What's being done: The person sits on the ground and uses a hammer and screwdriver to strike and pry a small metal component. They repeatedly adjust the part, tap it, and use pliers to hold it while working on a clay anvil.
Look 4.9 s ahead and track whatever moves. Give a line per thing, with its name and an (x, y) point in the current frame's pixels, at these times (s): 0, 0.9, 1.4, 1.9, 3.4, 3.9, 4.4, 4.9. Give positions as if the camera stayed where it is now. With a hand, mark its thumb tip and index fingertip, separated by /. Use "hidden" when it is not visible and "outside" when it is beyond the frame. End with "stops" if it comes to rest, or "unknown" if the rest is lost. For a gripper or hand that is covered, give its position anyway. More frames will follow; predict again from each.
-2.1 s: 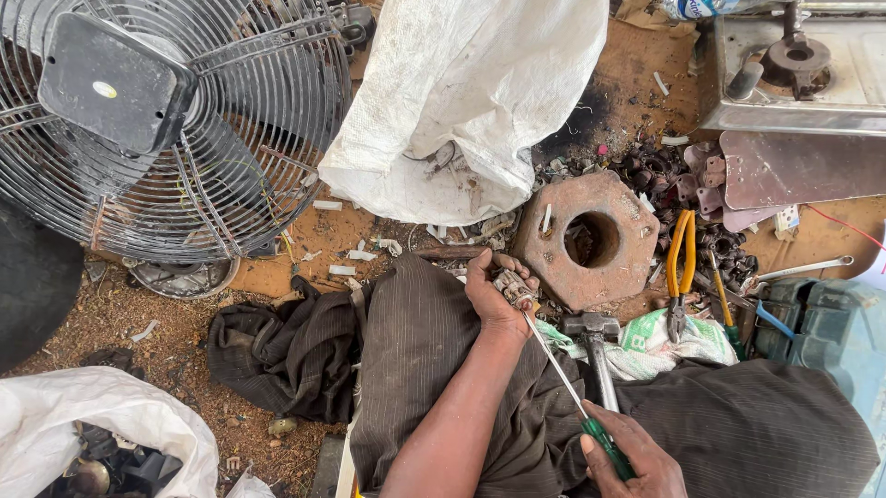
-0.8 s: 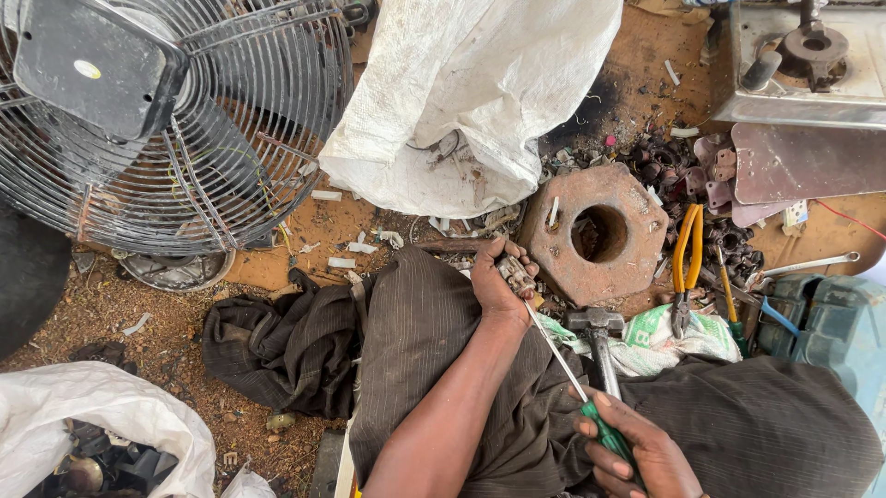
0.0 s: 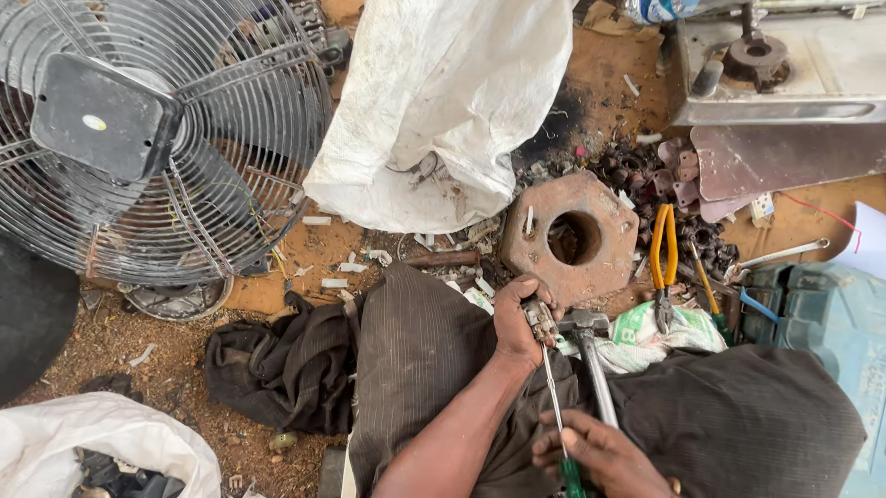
green-handled screwdriver: (562, 439) (565, 441) (568, 440) (570, 439) (575, 434) (569, 433) (563, 409) (575, 421)
small metal component: (540, 321) (536, 319) (537, 321) (538, 322) (537, 321) (535, 321) (535, 315) (516, 296)
left hand: (528, 278)/(539, 295) (528, 278)/(539, 295) (528, 281)/(539, 299) (528, 282)/(540, 299) (525, 278)/(536, 292) (522, 278)/(536, 293) (514, 271)/(527, 285) (500, 258)/(512, 272)
right hand: (562, 432)/(548, 423) (553, 415)/(545, 415) (552, 422)/(559, 416) (560, 417)/(555, 416) (549, 407)/(556, 402) (548, 392)/(546, 395) (550, 350)/(552, 348) (557, 350)/(560, 347)

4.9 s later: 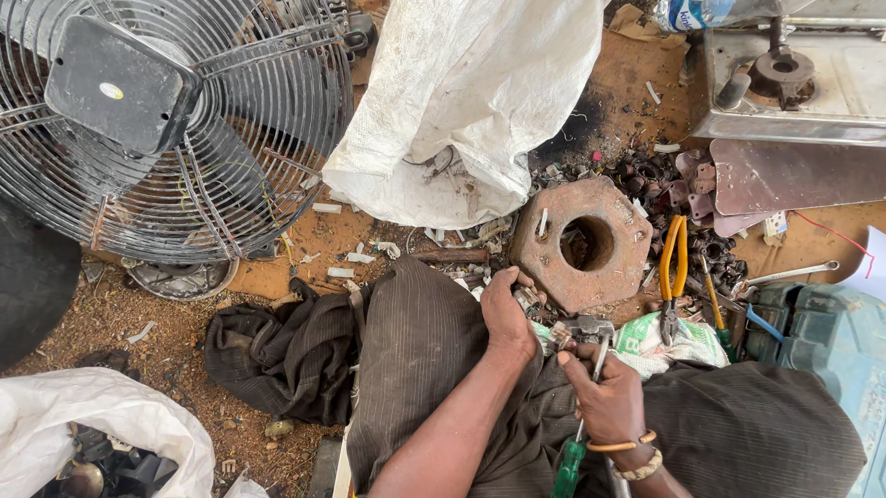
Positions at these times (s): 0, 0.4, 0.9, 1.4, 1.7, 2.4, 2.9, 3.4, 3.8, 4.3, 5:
green-handled screwdriver: (581, 429) (626, 427) (631, 426) (676, 426) (650, 414) hidden hidden (585, 437) (625, 372) (580, 313) (580, 313)
steel hammer: (591, 340) (591, 340) (591, 340) (591, 340) (591, 340) (591, 340) (717, 446) (720, 401) (766, 415) (759, 386) (668, 355)
small metal component: (529, 299) (608, 328) (609, 326) (577, 289) (554, 288) (552, 270) (532, 255) (583, 271) (578, 272) (587, 286) (581, 289)
small brass ring piece: hidden hidden hidden (650, 334) (616, 311) hidden hidden hidden hidden hidden hidden
left hand: (515, 258)/(526, 274) (618, 336)/(619, 322) (617, 337)/(607, 315) (586, 289)/(592, 286) (581, 280)/(563, 256) (555, 262)/(559, 251) (553, 267)/(535, 240) (578, 280)/(584, 259) (567, 284)/(577, 257) (580, 297)/(583, 273) (580, 298)/(590, 275)
right hand: (566, 356)/(569, 353) (615, 347)/(608, 346) (622, 343)/(615, 343) (665, 342)/(658, 337) (637, 312)/(643, 328) (556, 394)/(560, 382) (586, 391)/(618, 365) (609, 416)/(630, 379) (610, 351)/(611, 363) (656, 401)/(681, 372) (598, 368)/(631, 334)

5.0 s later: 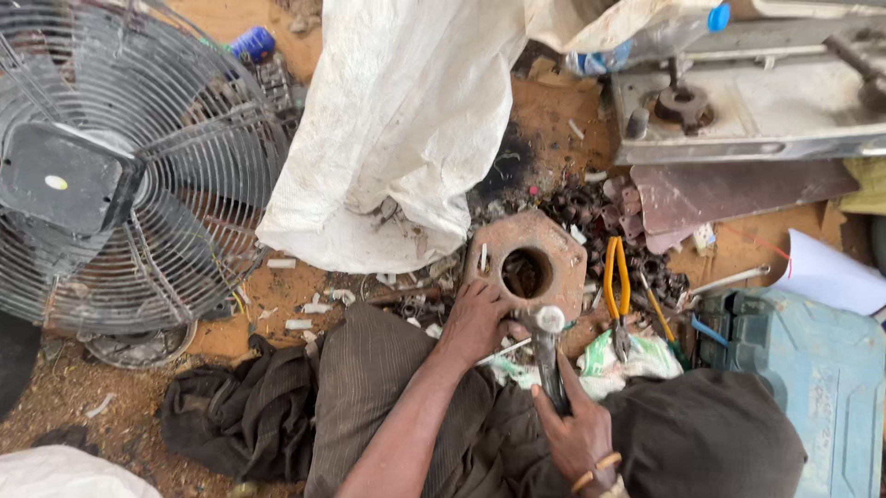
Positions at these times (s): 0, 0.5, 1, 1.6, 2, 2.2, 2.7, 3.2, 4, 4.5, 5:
steel hammer: (550, 371) (580, 386) (558, 428) (556, 440) stops
yellow-handled pliers: (617, 297) (617, 297) (617, 297) (617, 297) (617, 297) (617, 297) (621, 285) (599, 308) (580, 415) (567, 443) (572, 447)
small metal component: (515, 317) (521, 315) (531, 317) (531, 397) (515, 393) (504, 394) (495, 376) (488, 362) (504, 383) (510, 401) (511, 404)
black plastic piece with red button: hidden hidden hidden (493, 388) outside hidden hidden hidden hidden hidden hidden
left hand: (515, 326)/(522, 303) (517, 329)/(519, 296) (529, 321)/(538, 305) (492, 400)/(495, 377) outside (226, 468)/(220, 457) (501, 376)/(507, 367) (478, 360)/(494, 347) (506, 389)/(516, 373) (519, 405)/(515, 387) (517, 410)/(516, 398)
right hand: (535, 391)/(565, 355) (559, 395)/(587, 365) (546, 437)/(563, 398) (550, 414)/(548, 383) (536, 403)/(527, 375) (523, 408)/(518, 376) (604, 307)/(622, 290) (644, 324)/(620, 326) (611, 454)/(576, 415) (605, 487)/(568, 443) (609, 496)/(577, 450)

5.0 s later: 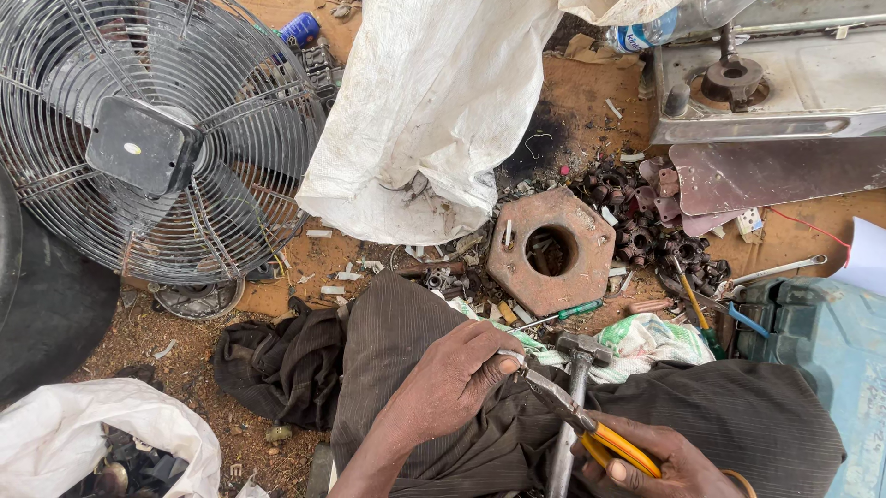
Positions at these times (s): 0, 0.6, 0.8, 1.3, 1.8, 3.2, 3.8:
yellow-handled pliers: (587, 423) (579, 440) (583, 439) (601, 419) (608, 454) outside (704, 400)
small metal component: (511, 357) (511, 369) (517, 369) (535, 356) (501, 382) hidden (590, 337)
left hand: (514, 360)/(518, 354) (526, 368)/(513, 372) (534, 372)/(518, 375) (536, 344)/(521, 358) (540, 382)/(525, 381) (628, 344)/(615, 343) (598, 352)/(588, 313)
right hand: (612, 462)/(585, 420) (581, 466)/(569, 455) (583, 465)/(571, 443) (617, 453)/(614, 404) (609, 484)/(593, 471) outside (687, 385)/(677, 371)

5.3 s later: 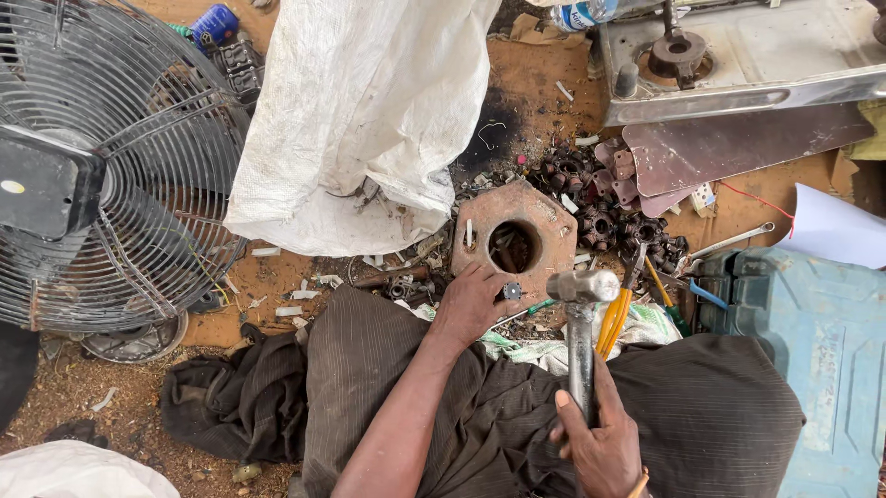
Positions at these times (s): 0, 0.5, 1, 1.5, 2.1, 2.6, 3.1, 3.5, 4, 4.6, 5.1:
steel hammer: (581, 353) (574, 348) (566, 356) (573, 362) (566, 362) (527, 331) (494, 302) (492, 305) (513, 298) (564, 362) (554, 347)
small metal component: (511, 292) (507, 295) (507, 297) (495, 302) (474, 268) (448, 270) (437, 274) (436, 275) (438, 276) (424, 237) (499, 337)
left hand: (515, 309)/(508, 279) (516, 311)/(504, 281) (516, 310)/(504, 286) (509, 304)/(490, 292) (487, 284)/(471, 261) (454, 280)/(442, 258) (447, 279)/(437, 261) (442, 281)/(436, 262) (446, 281)/(432, 268) (429, 234)/(434, 226) (522, 337)/(511, 300)
right hand: (557, 393)/(589, 352) (551, 383)/(585, 340) (544, 383)/(577, 340) (558, 402)/(581, 366) (551, 396)/(570, 361) (510, 376)/(539, 328) (487, 349)/(512, 301) (485, 347)/(506, 302) (502, 342)/(521, 297) (562, 378)/(557, 364) (588, 339)/(559, 324)

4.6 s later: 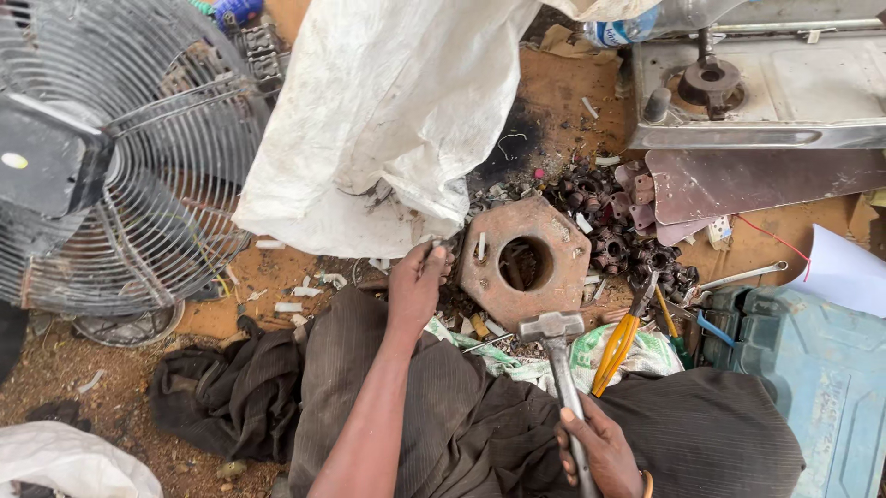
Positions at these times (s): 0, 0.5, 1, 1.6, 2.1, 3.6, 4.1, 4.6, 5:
steel hammer: (566, 387) (558, 371) stops
small metal component: (439, 249) (512, 367) (666, 426) outside hidden hidden hidden hidden hidden
white sheet of paper: (842, 268) (842, 268) (842, 268) (842, 268) hidden outside outside outside (498, 435)
left hand: (444, 246)/(449, 238) (537, 370)/(527, 328) outside outside outside (554, 422)/(542, 395) unknown
right hand: (566, 406)/(560, 389) (601, 374)/(570, 354) (641, 387)/(637, 366) outside outside/(515, 484) outside (841, 255)/(854, 255) outside (596, 439)/(593, 406)

